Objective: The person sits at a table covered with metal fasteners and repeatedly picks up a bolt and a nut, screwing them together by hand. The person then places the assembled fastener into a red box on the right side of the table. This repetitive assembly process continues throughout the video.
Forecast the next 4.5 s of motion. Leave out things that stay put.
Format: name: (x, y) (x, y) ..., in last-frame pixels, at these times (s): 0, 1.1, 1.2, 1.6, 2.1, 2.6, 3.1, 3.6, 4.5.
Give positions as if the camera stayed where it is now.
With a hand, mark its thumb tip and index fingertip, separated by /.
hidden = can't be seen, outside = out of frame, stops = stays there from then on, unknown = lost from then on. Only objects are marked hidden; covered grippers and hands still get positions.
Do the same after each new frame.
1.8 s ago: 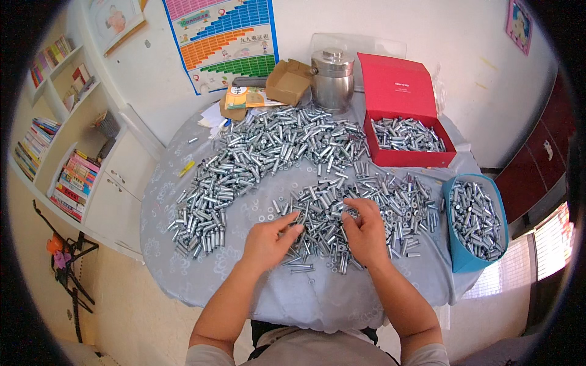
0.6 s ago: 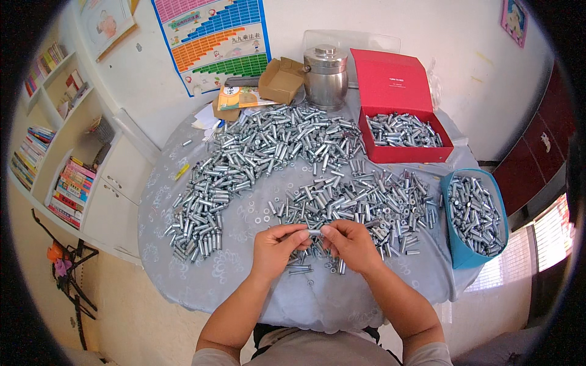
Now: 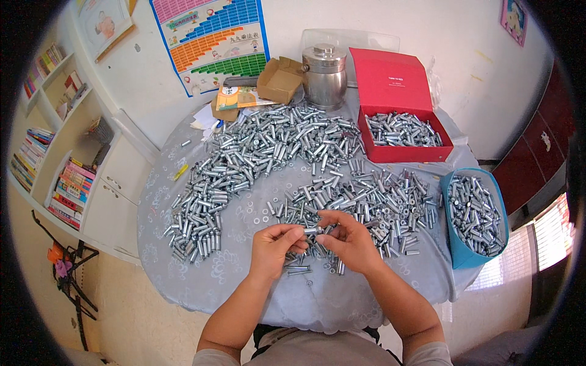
left hand: (298, 229)/(301, 228) (295, 227)/(299, 229) (296, 226)/(299, 229) (293, 221)/(297, 233) (293, 219)/(296, 235) (298, 223)/(301, 231) (303, 226)/(304, 227) (270, 204)/(267, 198) (281, 211)/(283, 202)
right hand: (322, 231)/(319, 223) (319, 235)/(316, 226) (321, 229)/(320, 221) (321, 236)/(320, 225) (322, 236)/(320, 225) (324, 233)/(316, 219) (321, 234)/(318, 213) (341, 221)/(345, 205) (330, 222)/(328, 222)

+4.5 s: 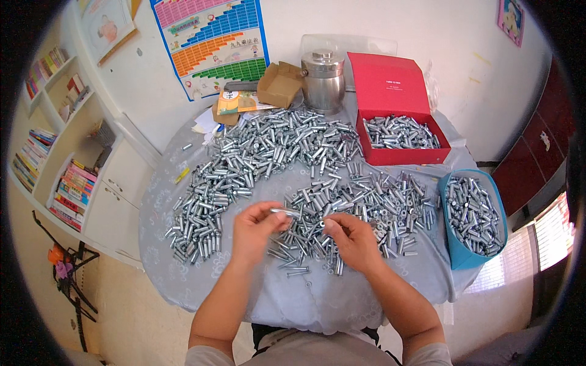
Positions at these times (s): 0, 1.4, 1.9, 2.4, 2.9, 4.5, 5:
silver expansion bolt: (285, 212) (312, 228) (311, 227) (310, 228) (299, 224) hidden hidden
silver expansion bolt: hidden hidden hidden hidden hidden (264, 202) (310, 228)
left hand: (280, 213)/(282, 205) (300, 226)/(303, 227) (299, 224)/(302, 227) (297, 220)/(297, 233) (290, 215)/(293, 229) (266, 208)/(265, 204) (298, 228)/(301, 222)
right hand: (328, 223)/(327, 224) (322, 233)/(320, 225) (321, 233)/(320, 224) (321, 237)/(321, 229) (332, 227)/(328, 215) (335, 224)/(335, 212) (323, 226)/(319, 229)

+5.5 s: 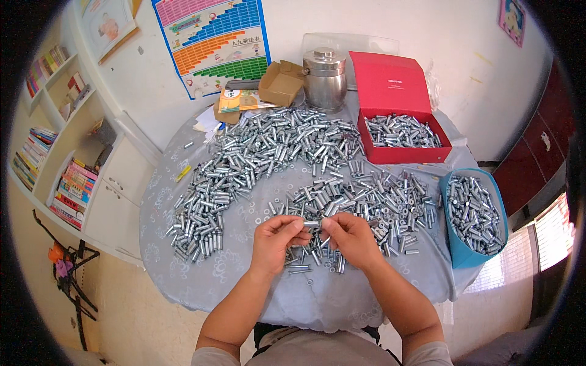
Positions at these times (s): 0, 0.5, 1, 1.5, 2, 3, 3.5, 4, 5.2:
silver expansion bolt: hidden hidden hidden hidden hidden hidden hidden (255, 216) (316, 214)
left hand: (297, 222)/(302, 219) (295, 221)/(300, 219) (296, 221)/(301, 220) (295, 219)/(298, 217) (304, 223)/(306, 222) (215, 205)/(217, 192) (220, 216)/(218, 209) (253, 220)/(249, 215) (300, 215)/(304, 213)
right hand: (323, 229)/(322, 220) (323, 227)/(322, 220) (323, 228)/(322, 221) (336, 218)/(335, 209) (322, 230)/(321, 216) (341, 221)/(344, 207) (330, 227)/(332, 214) (325, 226)/(327, 219) (326, 213)/(323, 208)

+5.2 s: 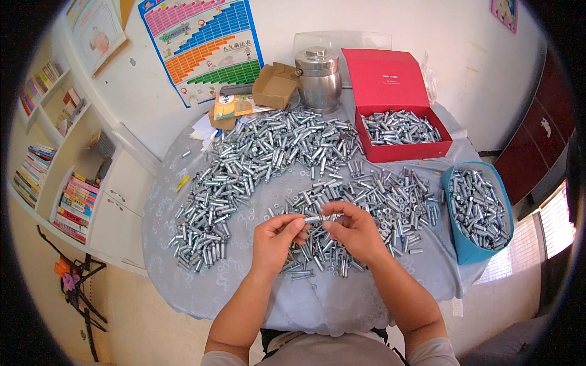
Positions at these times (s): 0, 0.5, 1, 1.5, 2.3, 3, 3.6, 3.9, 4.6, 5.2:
silver expansion bolt: hidden hidden hidden hidden hidden (240, 230) (305, 238) (311, 236) (313, 215) (317, 222)
silver expansion bolt: hidden hidden hidden hidden hidden hidden (293, 232) (292, 227) (290, 212) (294, 219)
left hand: (299, 220)/(303, 217) (300, 223)/(304, 220) (297, 220)/(301, 223) (297, 219)/(300, 219) (252, 216)/(250, 205) (239, 234)/(238, 227) (299, 239)/(300, 239) (300, 237)/(300, 234) (300, 217)/(300, 213) (304, 225)/(305, 220)
right hand: (326, 217)/(322, 212) (324, 221)/(322, 215) (324, 227)/(322, 221) (325, 227)/(322, 211) (336, 218)/(338, 202) (335, 219)/(337, 205) (309, 243)/(305, 233) (318, 229)/(319, 228) (327, 216)/(325, 210) (330, 227)/(328, 215)

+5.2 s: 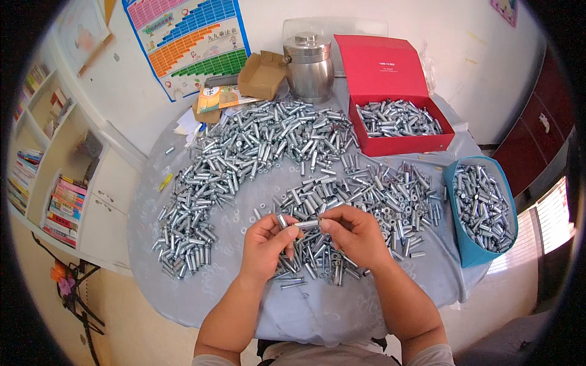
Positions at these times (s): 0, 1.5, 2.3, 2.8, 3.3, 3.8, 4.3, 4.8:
silver expansion bolt: (282, 221) (280, 219) (281, 220) (302, 221) (306, 222) stops
left hand: (293, 229)/(294, 222) (291, 224)/(295, 221) (285, 222)/(291, 206) (288, 225)/(289, 210) (290, 224)/(295, 216) stops

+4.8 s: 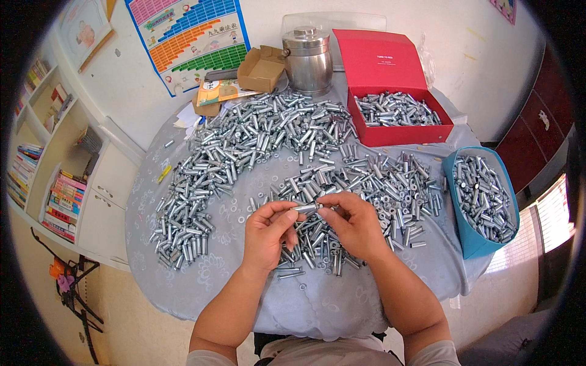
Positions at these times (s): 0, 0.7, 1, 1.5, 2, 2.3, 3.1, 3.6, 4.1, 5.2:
silver expansion bolt: hidden hidden hidden hidden hidden hidden (248, 244) (283, 223) (300, 210) (301, 213)
silver expansion bolt: hidden hidden hidden hidden hidden hidden (244, 263) (257, 276) stops
left hand: (291, 212)/(295, 205) (282, 205)/(287, 221) (289, 206)/(294, 219) (291, 211)/(292, 201) (215, 248)/(201, 240) (211, 251)/(191, 244) (251, 265)/(252, 255) (278, 236)/(274, 216) (285, 215)/(289, 203) (287, 215)/(292, 209)
right hand: (322, 213)/(322, 200) (323, 218)/(320, 207) (319, 218)/(316, 200) (337, 199)/(337, 183) (339, 198)/(339, 183) (331, 199)/(329, 186) (321, 205)/(319, 193) (305, 222)/(304, 212) (315, 215)/(314, 201) (313, 219)/(313, 206)

